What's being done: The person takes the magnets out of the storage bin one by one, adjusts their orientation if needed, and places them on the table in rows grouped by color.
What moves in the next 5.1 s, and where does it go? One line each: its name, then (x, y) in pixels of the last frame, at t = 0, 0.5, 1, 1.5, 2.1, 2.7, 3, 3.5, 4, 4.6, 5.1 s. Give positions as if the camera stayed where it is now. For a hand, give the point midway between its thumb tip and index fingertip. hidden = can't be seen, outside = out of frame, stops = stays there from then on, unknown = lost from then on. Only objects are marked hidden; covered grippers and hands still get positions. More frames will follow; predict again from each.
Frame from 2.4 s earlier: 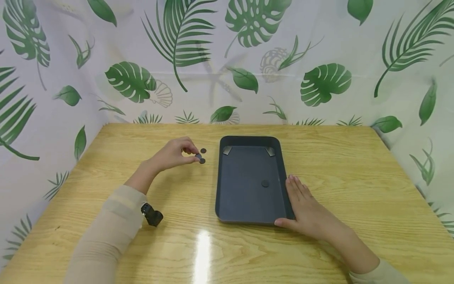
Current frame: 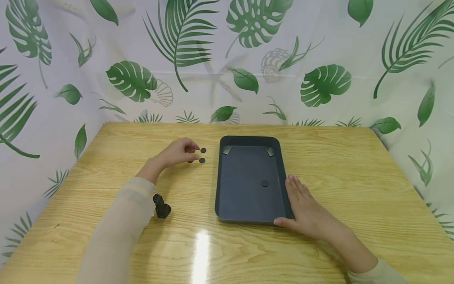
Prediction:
left hand: (209, 152) (225, 152) (239, 155) (251, 158) (264, 163) (266, 171) (269, 177) (270, 180) (268, 181) (267, 178) (263, 173)

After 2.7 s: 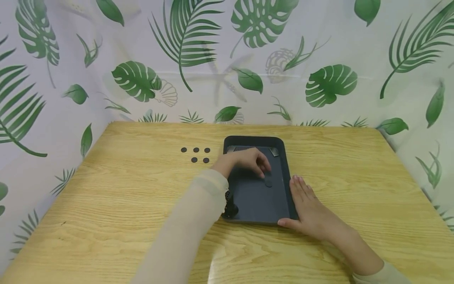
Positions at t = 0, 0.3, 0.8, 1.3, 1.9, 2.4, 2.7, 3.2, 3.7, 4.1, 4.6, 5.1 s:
black round magnet: (268, 183) (269, 183) (268, 183) (268, 184) (267, 182) (263, 177) (258, 173) (251, 166) (239, 157) (228, 151) (211, 152) (194, 152)
left hand: (270, 172) (272, 177) (273, 181) (272, 182) (271, 179) (267, 174) (262, 171) (256, 164) (246, 156) (234, 152) (219, 152) (204, 152)

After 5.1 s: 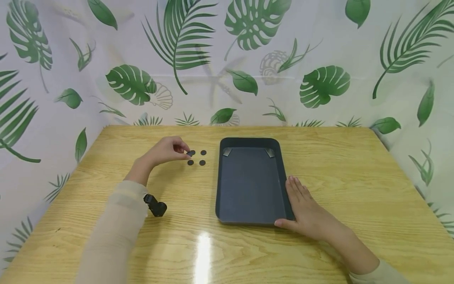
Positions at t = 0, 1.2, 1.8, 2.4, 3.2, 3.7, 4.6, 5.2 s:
black round magnet: (189, 154) (177, 162) stops
silver rectangular magnet: (227, 151) (227, 151) (227, 151) (227, 151) (227, 151) (227, 152) (237, 160) (244, 165)
left hand: (200, 154) (189, 160) (190, 159) (203, 150) (230, 148) (235, 149) (237, 148) (247, 164)

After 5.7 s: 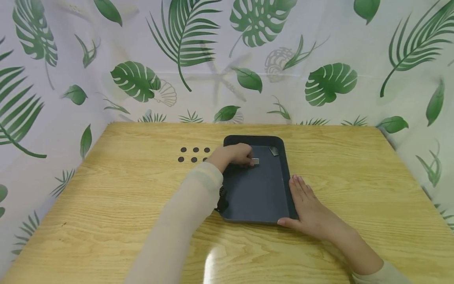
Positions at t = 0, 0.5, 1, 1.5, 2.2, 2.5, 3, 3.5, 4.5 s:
silver rectangular magnet: (254, 162) (251, 161) (246, 161) (244, 159) (232, 160) (216, 164) (203, 168) (202, 173) (201, 174)
left hand: (255, 164) (257, 159) (253, 160) (250, 158) (238, 160) (224, 165) (211, 167) (211, 173) (228, 150)

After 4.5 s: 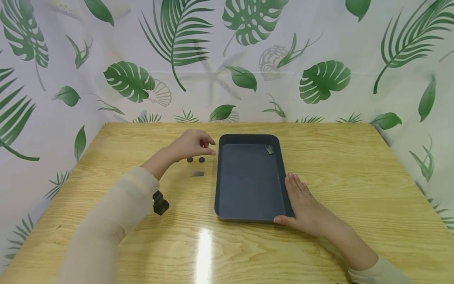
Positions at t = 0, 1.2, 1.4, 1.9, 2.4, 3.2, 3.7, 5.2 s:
silver rectangular magnet: (270, 149) (270, 149) (269, 150) (266, 156) (262, 164) (260, 164) (254, 165) (211, 164)
left hand: (223, 149) (267, 146) (274, 148) (271, 156) (263, 165) (264, 161) (258, 163) (218, 163)

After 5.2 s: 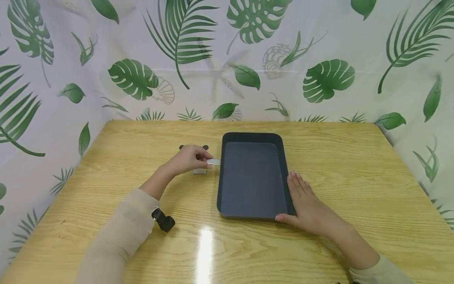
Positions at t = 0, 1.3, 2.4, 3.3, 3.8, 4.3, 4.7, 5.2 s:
silver rectangular magnet: (200, 172) (200, 172) (200, 172) (208, 162) (208, 164) (206, 167) (199, 171) hidden
silver rectangular magnet: (214, 162) (177, 171) (179, 172) (179, 172) (179, 172) hidden hidden hidden
left hand: (221, 162) (187, 169) (208, 158) (219, 163) (217, 164) (215, 167) (208, 170) unknown

